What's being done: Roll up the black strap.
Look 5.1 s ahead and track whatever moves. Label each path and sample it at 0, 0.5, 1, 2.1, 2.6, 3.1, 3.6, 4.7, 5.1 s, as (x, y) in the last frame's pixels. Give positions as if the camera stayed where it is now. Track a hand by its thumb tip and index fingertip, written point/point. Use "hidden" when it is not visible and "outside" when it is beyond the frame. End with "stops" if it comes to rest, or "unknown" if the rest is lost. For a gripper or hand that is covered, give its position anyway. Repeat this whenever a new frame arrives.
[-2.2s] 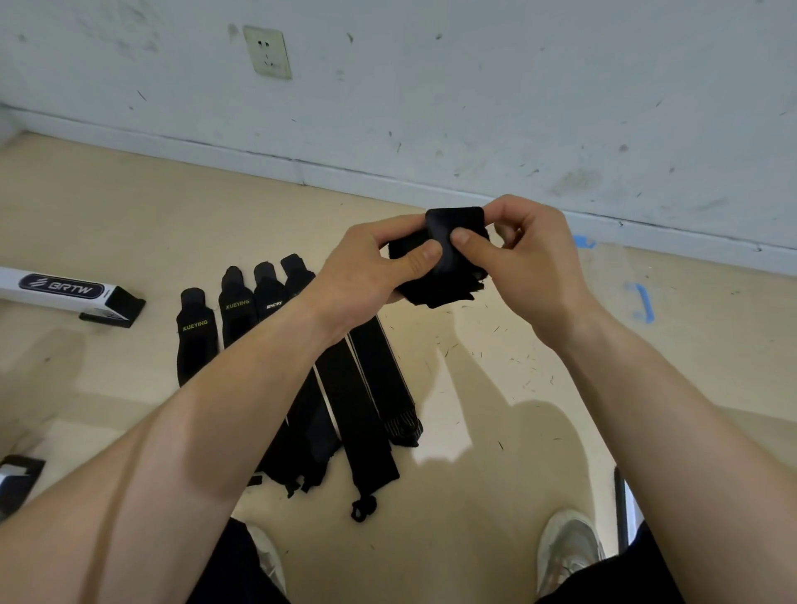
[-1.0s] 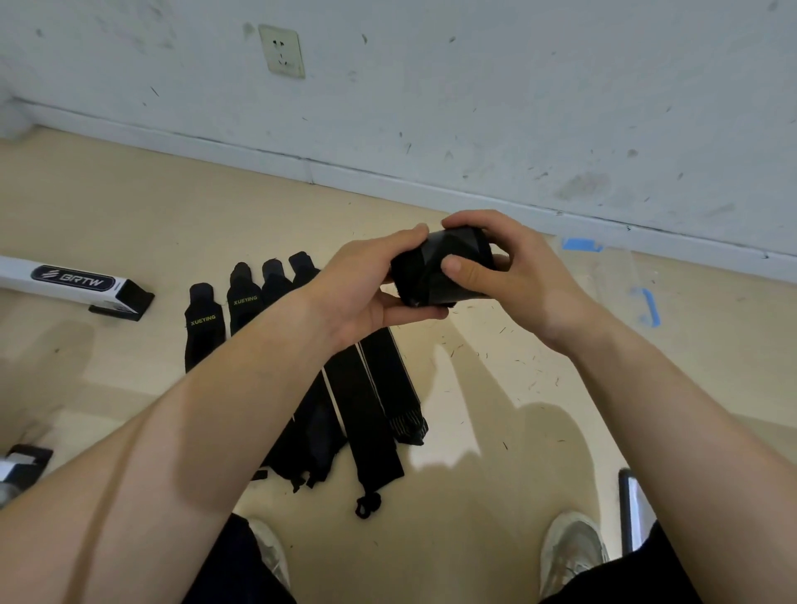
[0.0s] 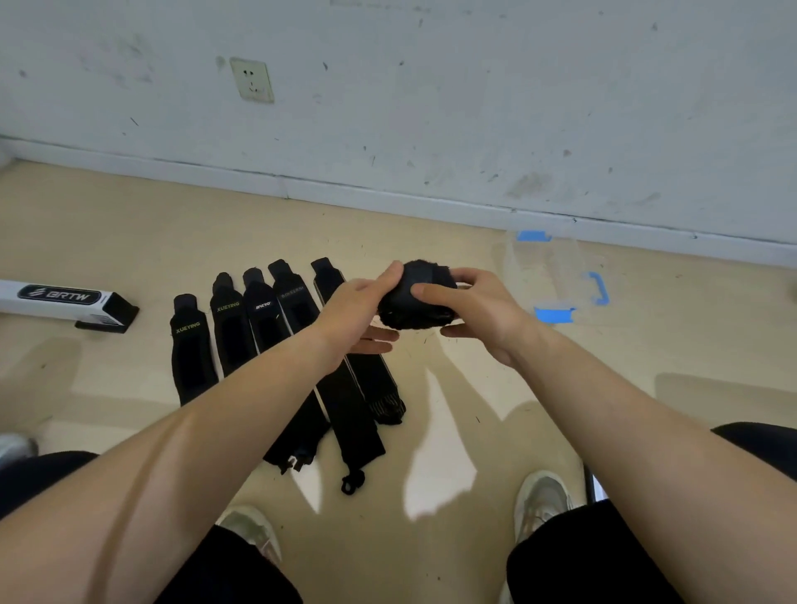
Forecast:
black wrist wrap: (417, 296) (441, 325) (455, 336) (455, 343) stops
black wrist wrap with gray edging: (372, 374) (372, 374) (372, 374) (354, 336) (365, 340) (388, 317) (403, 319) (384, 315) (381, 312)
left hand: (401, 263)/(403, 290) (410, 329)/(412, 317) (402, 350)/(403, 345) (374, 418)/(382, 398) (392, 400)/(393, 371) (382, 285)/(385, 271) (385, 235)/(399, 237) (375, 246)/(362, 208) (378, 240)/(374, 222)
right hand: (413, 288)/(429, 278) (429, 331)/(453, 309) (442, 346)/(467, 328) (390, 395)/(394, 397) (401, 373)/(411, 365) (427, 274)/(403, 270) (419, 225)/(421, 223) (395, 230)/(399, 243) (399, 230)/(413, 228)

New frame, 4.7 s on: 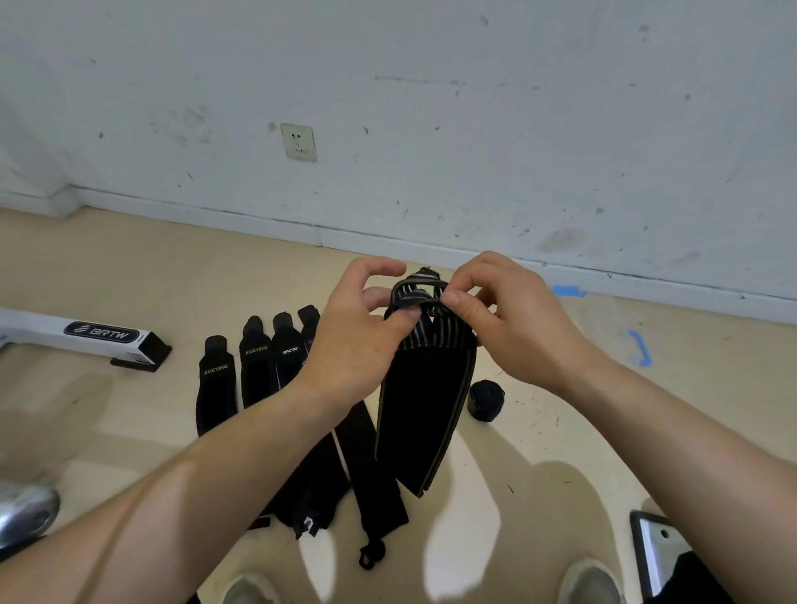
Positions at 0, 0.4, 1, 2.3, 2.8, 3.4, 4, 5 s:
left hand: (416, 305)/(406, 267) (421, 300)/(418, 281) (423, 310)/(408, 299) (412, 330)/(431, 320) (423, 321)/(421, 306) (410, 327)/(417, 309) (412, 319)/(416, 311) (417, 329)/(419, 305)
right hand: (439, 291)/(444, 305) (443, 291)/(459, 291) (445, 298)/(445, 290) (444, 305)/(445, 306) (435, 324)/(447, 309) (431, 328)/(435, 312) (434, 341)/(435, 325) (440, 318)/(435, 304)

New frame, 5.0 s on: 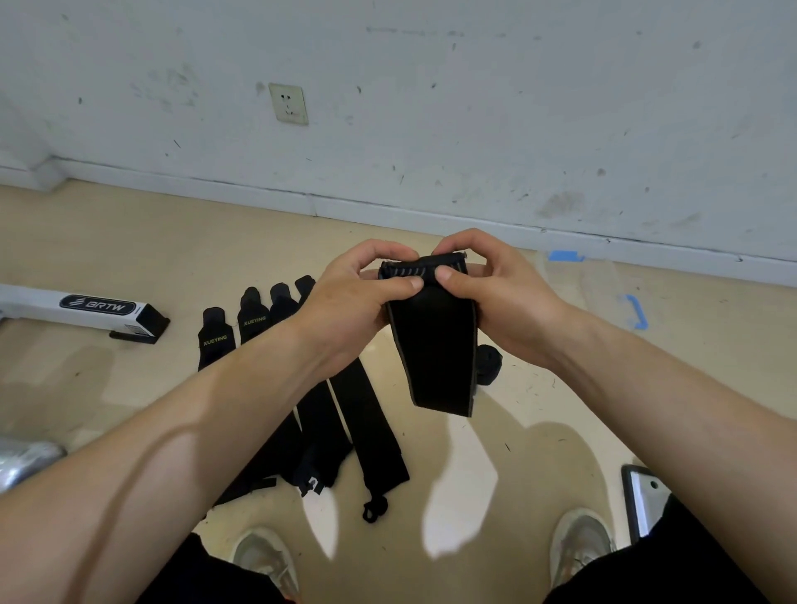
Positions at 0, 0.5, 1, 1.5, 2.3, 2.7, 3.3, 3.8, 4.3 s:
black wrist wrap with gray edging: (433, 329) (413, 342) (425, 325) (424, 340) (417, 330) (434, 330) (419, 331) (426, 319) (418, 308)
left hand: (416, 284)/(417, 261) (412, 267)/(422, 276) (415, 290)/(414, 263) (414, 284)/(415, 269) (414, 267)/(419, 255) (417, 276)/(407, 255) (416, 265)/(410, 256) (428, 281)/(416, 271) (403, 242)/(423, 260)
right hand: (439, 273)/(434, 258) (440, 286)/(436, 265) (434, 279)/(435, 256) (435, 276)/(436, 257) (432, 276)/(432, 255) (440, 261)/(426, 261) (433, 268)/(425, 251) (432, 266)/(431, 252) (415, 286)/(440, 256)

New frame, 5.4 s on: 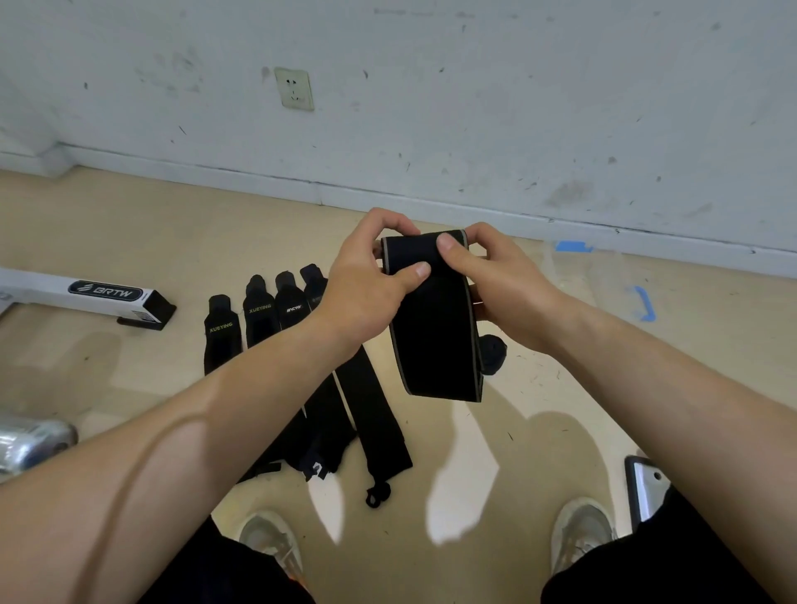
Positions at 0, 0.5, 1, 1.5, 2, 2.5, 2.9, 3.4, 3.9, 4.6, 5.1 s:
black wrist wrap with gray edging: (435, 309) (428, 307) (420, 302) (425, 297) (395, 269) (379, 265) (375, 259) (378, 269) (398, 241) (448, 290) (441, 313)
left hand: (425, 265)/(416, 234) (423, 286)/(424, 268) (420, 256)/(419, 244) (426, 260)/(424, 257) (360, 214)/(377, 232) (321, 202)/(338, 216) (319, 203)/(323, 217) (318, 188)/(316, 201) (376, 195)/(367, 187) (445, 261)/(430, 245) (430, 259)/(429, 243)
right hand: (439, 236)/(445, 255) (439, 259)/(446, 247) (437, 247)/(435, 245) (442, 260)/(445, 235) (439, 253)/(440, 269) (421, 332)/(431, 294) (433, 296)/(436, 314) (439, 346)/(465, 334) (422, 321)/(438, 274) (457, 233)/(455, 242) (444, 259)/(448, 236)

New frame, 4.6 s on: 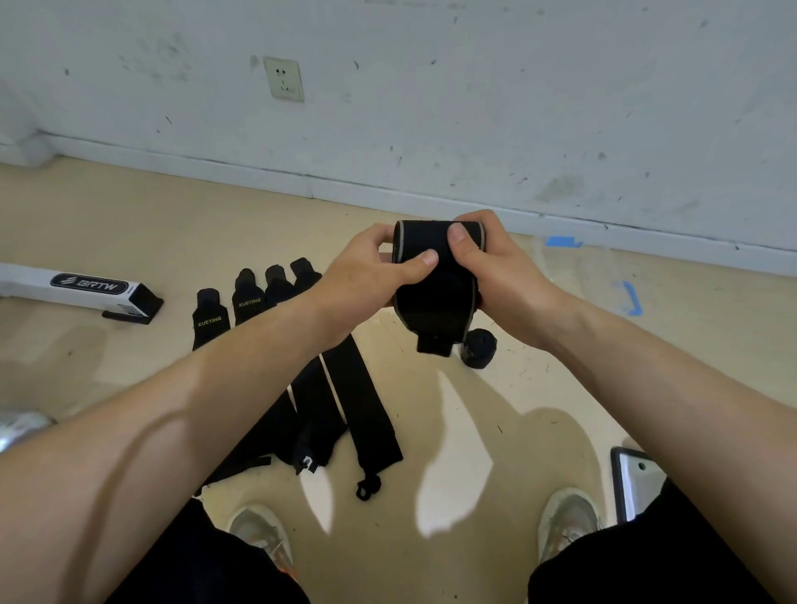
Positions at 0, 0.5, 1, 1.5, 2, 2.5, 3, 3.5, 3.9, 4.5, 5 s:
black wrist wrap with gray edging: (437, 281) (430, 305) (435, 302) (434, 310) (437, 304) (434, 308) (440, 298) (433, 293) (428, 287) (430, 287) (395, 249)
left hand: (434, 252)/(420, 237) (420, 251)/(418, 235) (428, 259)/(422, 245) (423, 252)/(422, 245) (429, 275)/(416, 249) (426, 256)/(425, 245) (427, 255)/(427, 257) (427, 244)/(437, 251) (427, 264)/(418, 237) (425, 245)/(432, 263) (375, 222)/(383, 237)
right hand: (446, 224)/(444, 234) (433, 250)/(438, 228) (445, 234)/(442, 235) (434, 259)/(438, 229) (441, 253)/(439, 236) (436, 243)/(434, 240) (445, 249)/(443, 230) (441, 276)/(443, 238) (441, 245)/(437, 250) (437, 268)/(436, 246) (430, 283)/(438, 279)

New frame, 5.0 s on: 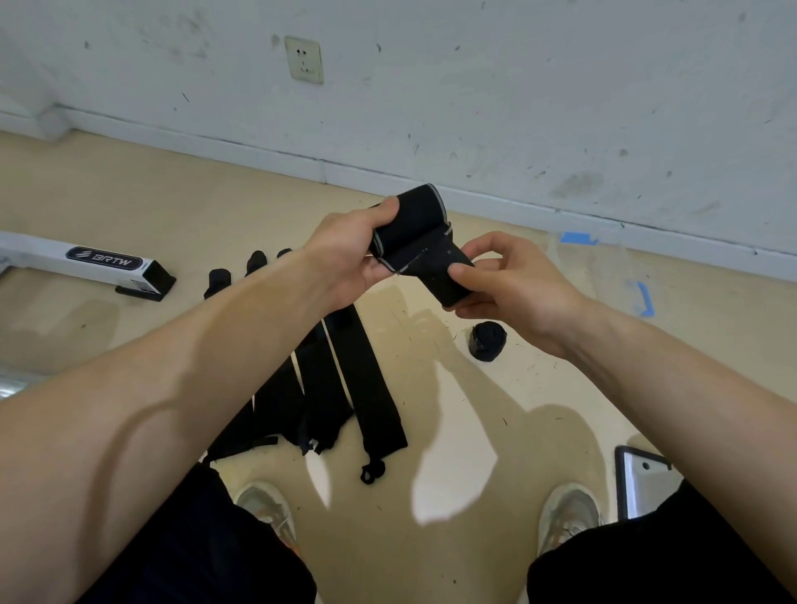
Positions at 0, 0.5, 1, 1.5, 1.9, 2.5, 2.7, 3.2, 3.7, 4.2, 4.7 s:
black wrist wrap with gray edging: (417, 234) (420, 217) (430, 232) (460, 260) (459, 272) (469, 285) (454, 260) (464, 265) (465, 315) (497, 359) (490, 370)
left hand: (399, 205)/(404, 222) (419, 202)/(391, 188) (433, 240)/(423, 214) (441, 262)/(462, 241) (460, 255)/(461, 251) (470, 264)/(473, 259) (438, 232)/(448, 243) (475, 248)/(470, 258) (450, 281)/(435, 297) (480, 360)/(485, 362) (473, 369)/(481, 369)
right hand: (452, 270)/(460, 266) (453, 259)/(462, 251) (482, 244)/(458, 229) (476, 235)/(476, 236) (465, 247)/(470, 247) (476, 256)/(461, 264) (480, 218)/(461, 213) (475, 249)/(479, 239) (462, 315)/(473, 312) (479, 377)/(500, 358) (479, 381)/(507, 368)

